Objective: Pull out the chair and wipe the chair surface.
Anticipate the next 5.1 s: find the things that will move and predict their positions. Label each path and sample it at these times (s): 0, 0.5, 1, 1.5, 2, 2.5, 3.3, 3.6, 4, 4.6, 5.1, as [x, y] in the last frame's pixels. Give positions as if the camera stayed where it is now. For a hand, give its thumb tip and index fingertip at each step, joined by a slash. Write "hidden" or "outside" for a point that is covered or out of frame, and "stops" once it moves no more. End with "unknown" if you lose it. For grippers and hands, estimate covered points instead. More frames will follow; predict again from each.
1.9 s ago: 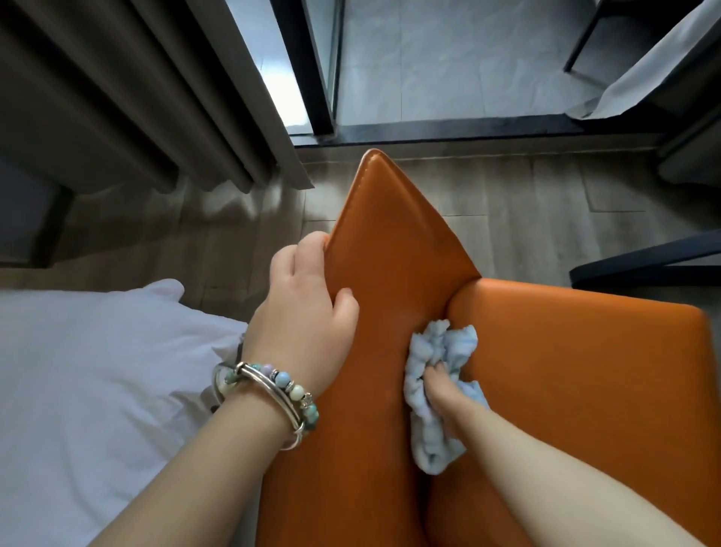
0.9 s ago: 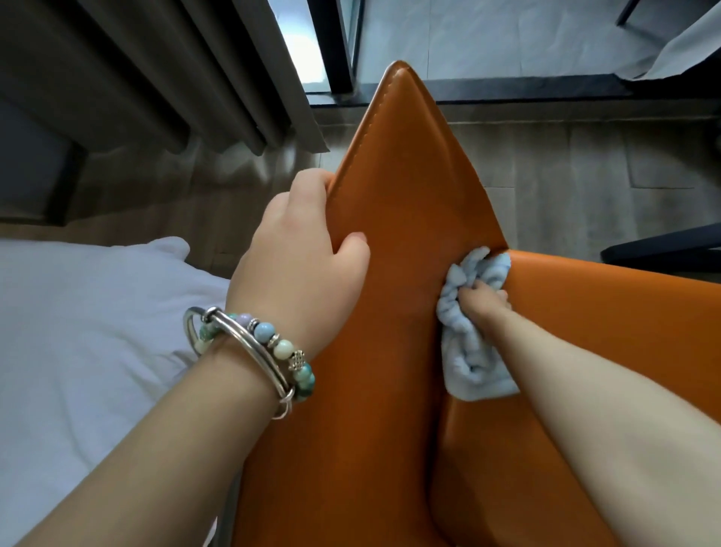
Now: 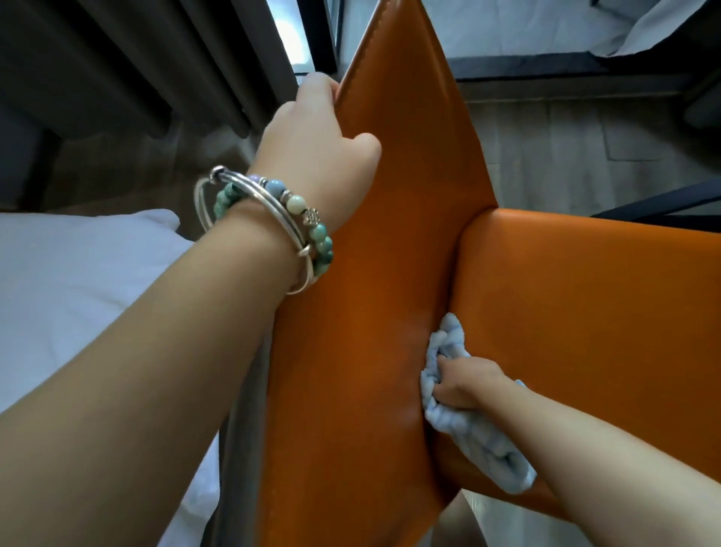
light blue striped cloth: [467, 412] [471, 365] [485, 272] [510, 388] [514, 344] [518, 303] [518, 422] [523, 451] [550, 452] [452, 479] [439, 502]
left hand: [370, 124]/[353, 89] [384, 189]/[332, 102] [386, 191]/[334, 106] [381, 177]/[341, 101] unknown
right hand: [409, 368]/[425, 374] [431, 355]/[440, 312] [452, 259]/[457, 234] [439, 399]/[428, 383] unknown

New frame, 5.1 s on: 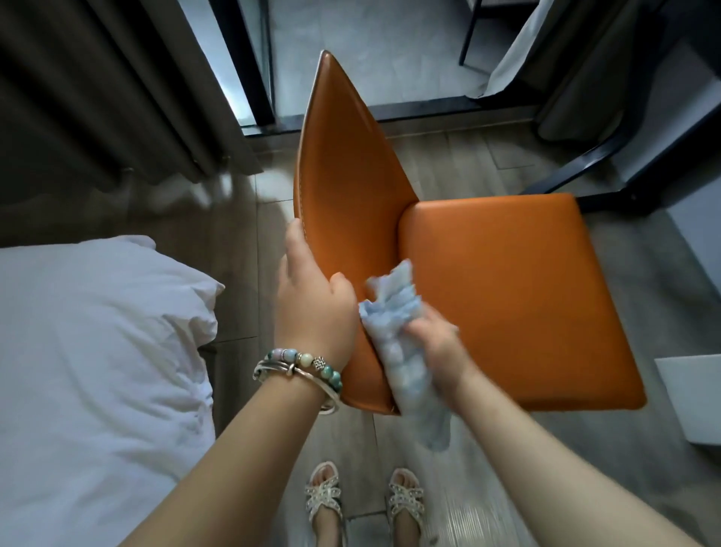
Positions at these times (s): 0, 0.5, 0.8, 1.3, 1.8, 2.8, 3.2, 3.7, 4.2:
light blue striped cloth: [406, 352] [413, 380] [427, 306] [173, 166] [277, 186] [298, 175] [312, 185] [323, 224] [334, 258]
left hand: [330, 269]/[297, 209] [340, 260]/[300, 206] [428, 261]/[370, 151] [35, 31]/outside [269, 120]/[271, 112] [300, 127]/[316, 119] [322, 136]/[332, 142] unknown
right hand: [396, 321]/[383, 309] [419, 346]/[405, 331] [444, 249]/[460, 241] [417, 30]/[386, 40] [344, 148]/[334, 133] [342, 139]/[345, 137] [348, 143]/[347, 138] unknown

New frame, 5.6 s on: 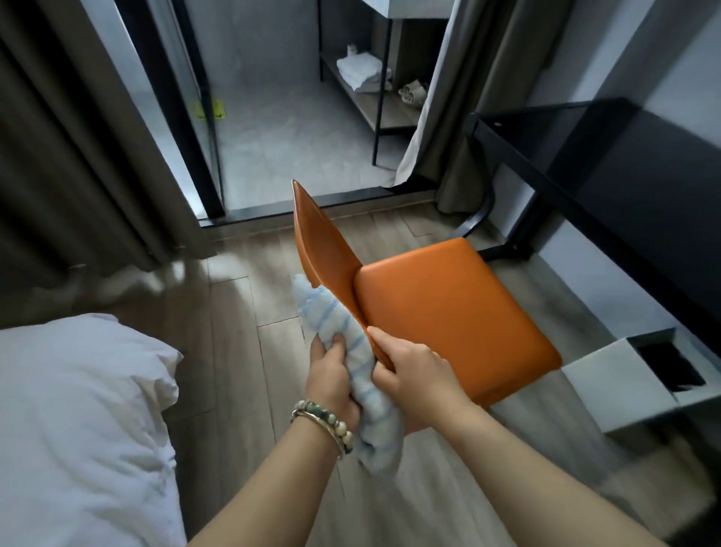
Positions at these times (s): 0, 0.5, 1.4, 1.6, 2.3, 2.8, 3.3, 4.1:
light blue striped cloth: [358, 367] [461, 330] [438, 370] [458, 347] [463, 334] [462, 332] [473, 339] [462, 352]
left hand: [339, 332]/[343, 318] [467, 313]/[442, 276] [482, 391]/[470, 354] [501, 360]/[482, 326] [524, 383]/[529, 356] [512, 369]/[522, 348] [516, 377]/[527, 359] [508, 377]/[496, 346]
right hand: [369, 359]/[361, 319] [516, 347]/[506, 325] [548, 337]/[517, 340] [556, 334]/[525, 347] [566, 331]/[535, 359] [548, 348]/[523, 356] [537, 356]/[525, 346] [549, 359]/[525, 363]

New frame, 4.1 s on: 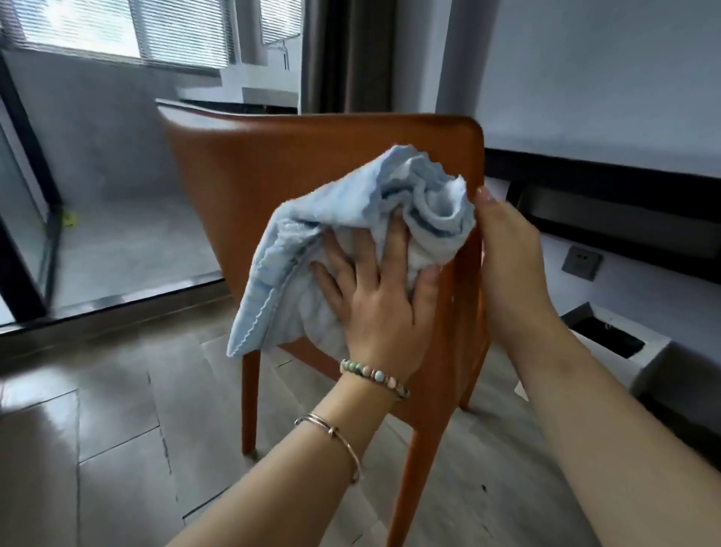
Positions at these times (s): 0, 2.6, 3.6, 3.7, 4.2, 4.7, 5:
light blue striped cloth: [344, 242] [224, 205] hidden hidden hidden [292, 321] [300, 317]
left hand: [431, 257]/[394, 209] [239, 173]/[221, 171] unknown
right hand: [474, 183]/[444, 208] [273, 80]/[300, 125] [271, 79]/[301, 122] [276, 88]/[302, 126] unknown

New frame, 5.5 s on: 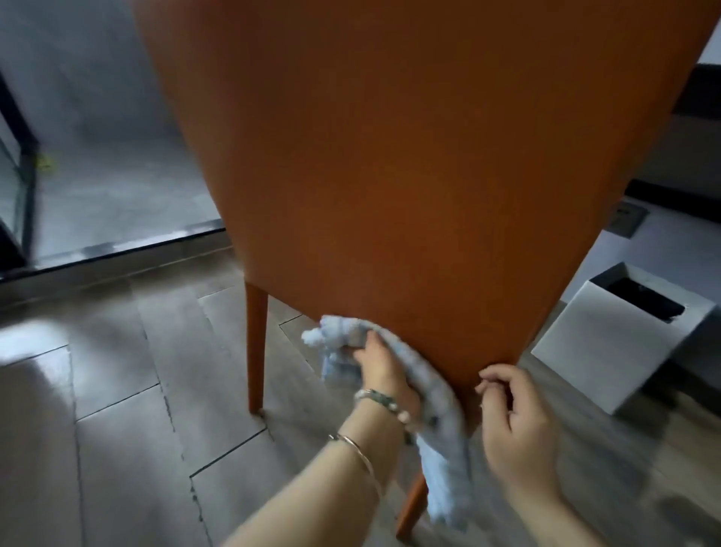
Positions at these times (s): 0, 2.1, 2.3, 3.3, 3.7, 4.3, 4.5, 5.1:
light blue striped cloth: [406, 389] [422, 392] [451, 413] [600, 237] outside [607, 190] outside [453, 114]
left hand: [351, 320]/[357, 311] [404, 353]/[401, 360] [443, 374]/[422, 369] [468, 301]/[464, 215] [648, 14]/outside outside outside outside

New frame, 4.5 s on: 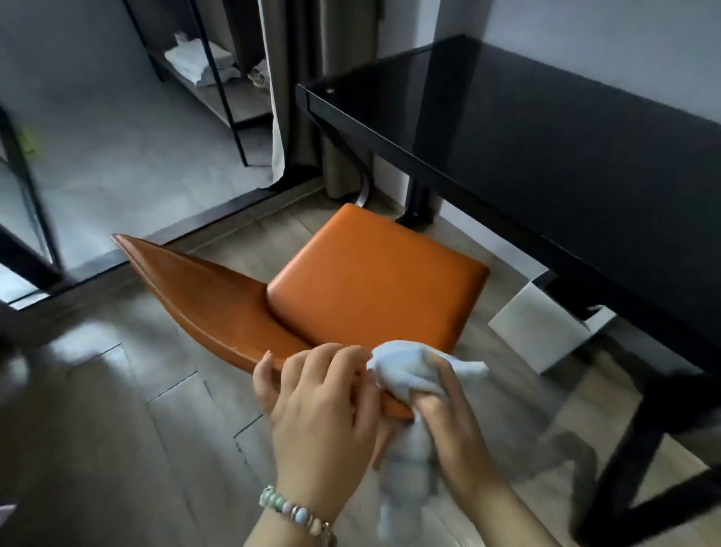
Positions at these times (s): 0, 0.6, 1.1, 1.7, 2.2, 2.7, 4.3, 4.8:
light blue striped cloth: [411, 412] [350, 353] [134, 218] [227, 258] [264, 267] [320, 232] [312, 233] [260, 268]
left hand: [363, 369]/[368, 364] [153, 284]/[136, 259] [91, 226]/[96, 227] [173, 265]/[173, 261] [213, 258]/[216, 259] [252, 222]/[260, 225] [296, 225]/[301, 217] [266, 264]/[262, 260]
right hand: [409, 391]/[395, 351] [311, 344]/[297, 349] [107, 220]/[87, 213] [213, 271]/[216, 269] [247, 279]/[241, 284] [295, 250]/[293, 251] unknown

